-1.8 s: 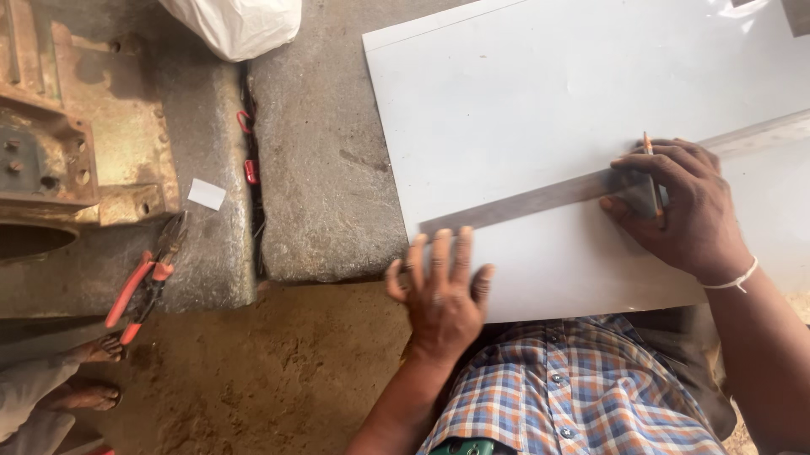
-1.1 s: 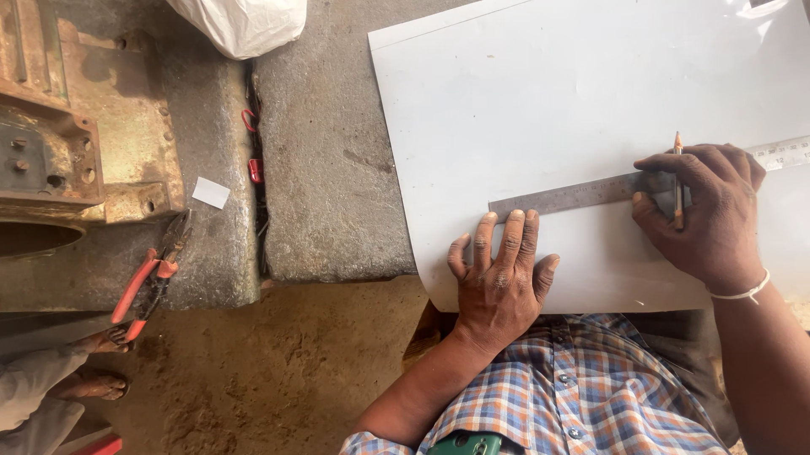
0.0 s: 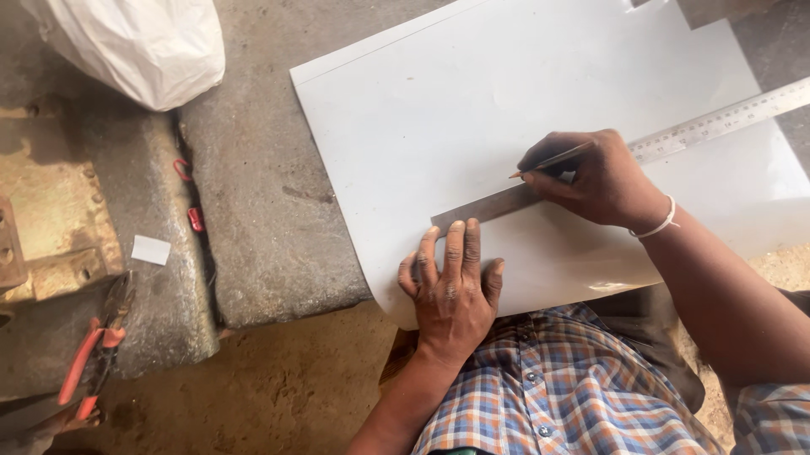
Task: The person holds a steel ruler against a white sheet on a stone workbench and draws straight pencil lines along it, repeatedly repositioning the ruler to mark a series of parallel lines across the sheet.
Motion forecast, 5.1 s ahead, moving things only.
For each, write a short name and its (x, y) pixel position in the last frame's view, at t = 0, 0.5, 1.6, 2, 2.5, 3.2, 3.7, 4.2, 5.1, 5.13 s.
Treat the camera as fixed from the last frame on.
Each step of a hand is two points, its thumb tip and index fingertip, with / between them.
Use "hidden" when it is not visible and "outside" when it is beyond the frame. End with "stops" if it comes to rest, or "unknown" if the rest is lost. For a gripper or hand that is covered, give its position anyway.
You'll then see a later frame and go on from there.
long steel ruler: (633, 152) (634, 151) (651, 145) (628, 164) (584, 190) (589, 184) (590, 184) (596, 183) (645, 164) (646, 164)
short wooden pencil: (552, 161) (559, 162) (592, 146) (631, 164) (581, 202) (572, 197) (571, 197) (599, 178) (575, 170) (575, 170)
large white sheet with notched corner: (544, 145) (544, 145) (544, 145) (543, 149) (497, 172) (487, 174) stops
left hand: (500, 263)/(471, 224) (507, 260)/(476, 222) (507, 260)/(476, 222) (497, 266)/(466, 228) (470, 278)/(439, 247) (507, 271)/(476, 232) (507, 271)/(475, 230) (509, 270)/(478, 230) (517, 263)/(486, 225) (517, 263)/(486, 225)
right hand: (525, 178)/(526, 168) (529, 180)/(531, 176) (557, 157)/(546, 152) (596, 204)/(601, 152) (552, 233)/(544, 193) (541, 217)/(537, 189) (540, 216)/(540, 187) (562, 184)/(551, 169) (545, 186)/(546, 179) (544, 187)/(545, 180)

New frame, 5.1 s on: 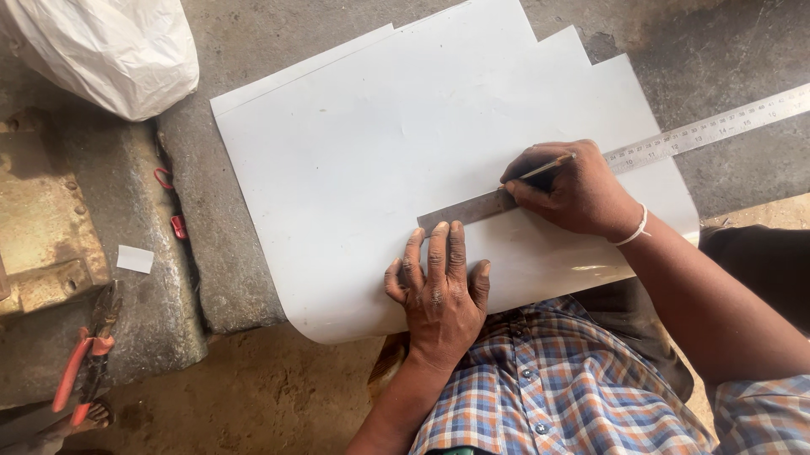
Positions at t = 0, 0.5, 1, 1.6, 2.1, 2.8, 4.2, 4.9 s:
long steel ruler: (615, 161) (615, 160) (619, 160) (571, 124) (441, 207) (380, 183) (384, 164) (386, 162)
short wooden pencil: (538, 171) (536, 172) (566, 155) (558, 114) (495, 50) (562, 173) (459, 189) (449, 186)
large white sheet with notched corner: (456, 177) (456, 177) (456, 177) (472, 173) (560, 130) (536, 116) stops
left hand: (485, 265)/(455, 227) (485, 266)/(453, 228) (484, 267)/(453, 229) (416, 239)/(385, 199) (409, 223)/(371, 176) (418, 234)/(355, 123) (419, 213)/(359, 118) (418, 206)/(355, 116)
right hand: (508, 188)/(510, 181) (507, 190)/(508, 183) (524, 174)/(521, 165) (524, 126)/(520, 124) (477, 49)/outside (534, 162)/(530, 124) (433, 201)/(438, 195) (429, 203)/(429, 196)

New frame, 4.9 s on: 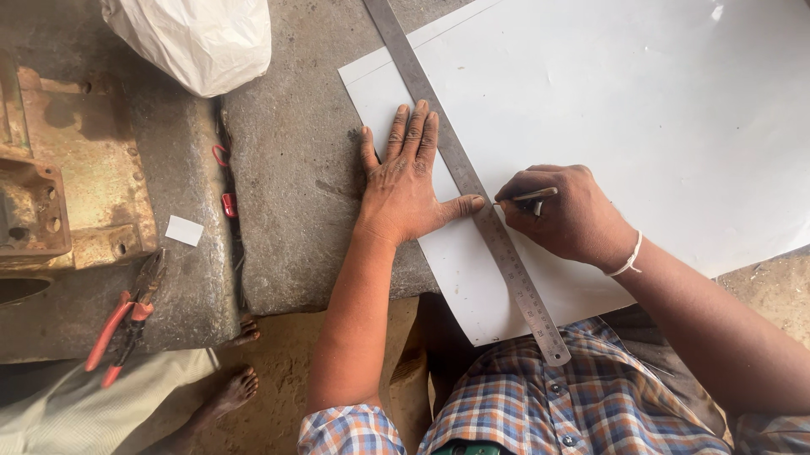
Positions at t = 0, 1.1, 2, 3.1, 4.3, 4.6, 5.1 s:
long steel ruler: (459, 164) (457, 165) (450, 157) (432, 118) stops
short wooden pencil: (526, 196) (520, 196) (440, 54) (547, 145) (488, 122) stops
large white sheet with notched corner: (595, 139) (595, 139) (595, 139) (579, 77) (553, 67) stops
left hand: (484, 212)/(431, 116) (481, 211)/(431, 113) (480, 210)/(425, 111) (460, 171)/(407, 68) stops
right hand: (503, 210)/(504, 203) (498, 212)/(499, 203) (425, 64)/(422, 59) (530, 154)/(525, 119) (466, 132)/(468, 126) (466, 134)/(466, 126) (461, 139)/(464, 128)

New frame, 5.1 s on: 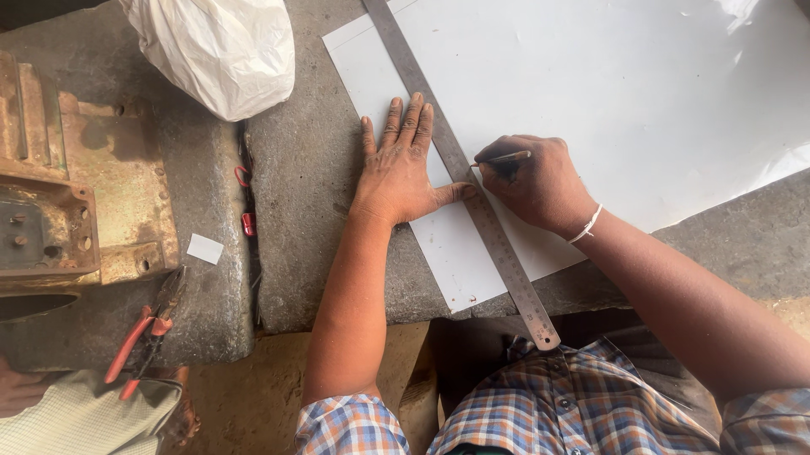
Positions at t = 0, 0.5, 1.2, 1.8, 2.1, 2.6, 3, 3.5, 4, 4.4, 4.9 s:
long steel ruler: (452, 155) (453, 155) (454, 154) (455, 157) (455, 157) (455, 158) (455, 159) (451, 159) (451, 162) (440, 203) (546, 172)
short wooden pencil: (502, 158) (504, 156) (505, 157) (504, 161) (503, 162) (504, 162) (503, 164) (457, 112) (600, 278) (610, 239) (619, 238)
large white sheet with notched corner: (572, 107) (572, 107) (572, 107) (572, 107) (572, 107) (572, 107) (572, 107) (572, 107) (572, 107) (587, 149) (582, 141)
right hand: (479, 173)/(482, 163) (483, 170)/(484, 160) (486, 171)/(484, 160) (486, 173)/(481, 164) (486, 174)/(481, 164) (485, 173)/(482, 164) (485, 177)/(480, 165) (451, 124)/(444, 121) (577, 268)/(567, 254) (590, 261)/(590, 223) (607, 262)/(595, 227)

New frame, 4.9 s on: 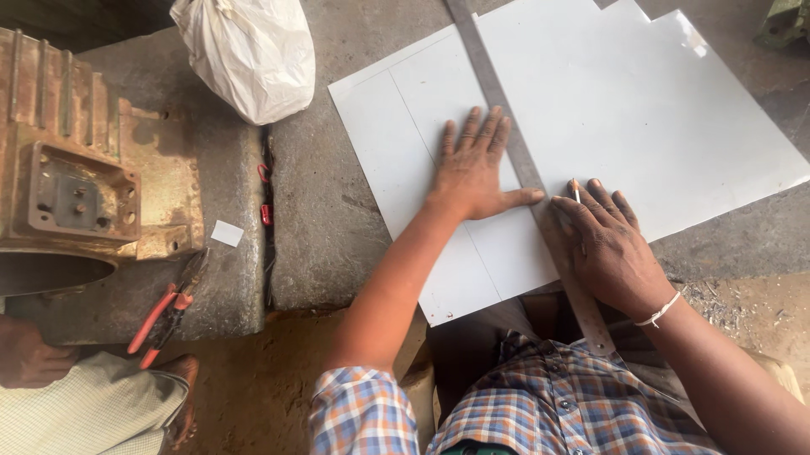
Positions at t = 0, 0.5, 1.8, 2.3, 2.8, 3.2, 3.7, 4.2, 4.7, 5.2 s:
long steel ruler: (519, 154) (461, 140) (473, 130) stops
short wooden pencil: (578, 206) (600, 172) (524, 131) (521, 131) (521, 131) (521, 130) (522, 128) (496, 92) (446, 10) (506, 122)
large white sheet with notched corner: (557, 139) (537, 142) stops
left hand: (540, 198)/(502, 115) (482, 182)/(444, 102) (491, 166)/(455, 90) (491, 164)/(455, 88) stops
right hand: (569, 226)/(560, 198) (575, 174)/(564, 151) (507, 136)/(514, 137) (506, 139)/(512, 136) (507, 141)/(513, 137) (506, 140)/(513, 135) (509, 138)/(516, 136) (483, 104)/(488, 103) (431, 14)/(437, 11) (494, 129)/(496, 130)

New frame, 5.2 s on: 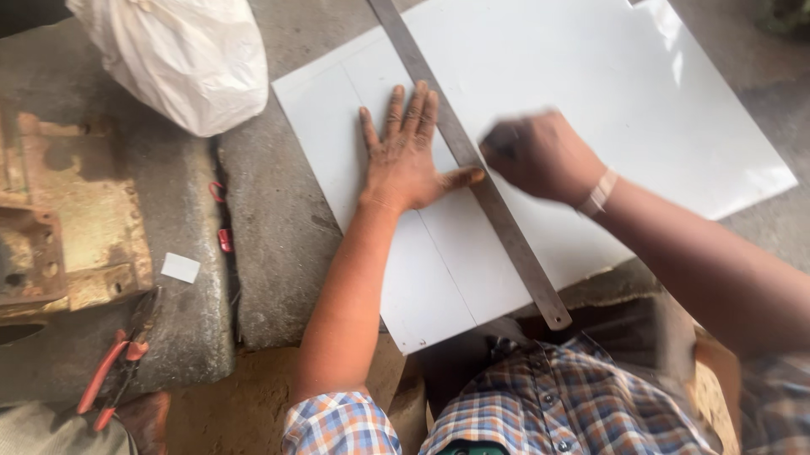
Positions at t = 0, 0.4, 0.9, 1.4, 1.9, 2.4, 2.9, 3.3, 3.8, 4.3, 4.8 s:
long steel ruler: (458, 142) (466, 146) (463, 141) (468, 156) (512, 134) stops
short wooden pencil: (500, 142) (598, 297) (662, 231) (635, 279) (650, 169) (588, 156) (586, 155) (583, 158) (576, 156) (567, 145) (504, 5)
large white sheet with notched corner: (524, 145) (524, 145) (524, 145) (512, 184) (505, 180) stops
left hand: (483, 186)/(431, 90) (491, 185)/(438, 92) (489, 193)/(439, 97) (495, 207)/(445, 108) (540, 185)/(491, 81) (538, 182)/(491, 80) (537, 181)/(491, 80) (538, 181)/(491, 80) (538, 179)/(492, 79) (536, 182)/(491, 79) (536, 178)/(486, 73)
right hand: (486, 150)/(487, 150) (580, 304)/(574, 289) (640, 230)/(635, 205) (616, 289)/(605, 256) (622, 177)/(608, 162) (567, 162)/(569, 160) (567, 161)/(568, 160) (563, 168)/(564, 161) (555, 172)/(560, 162) (547, 156)/(549, 153) (484, 5)/outside

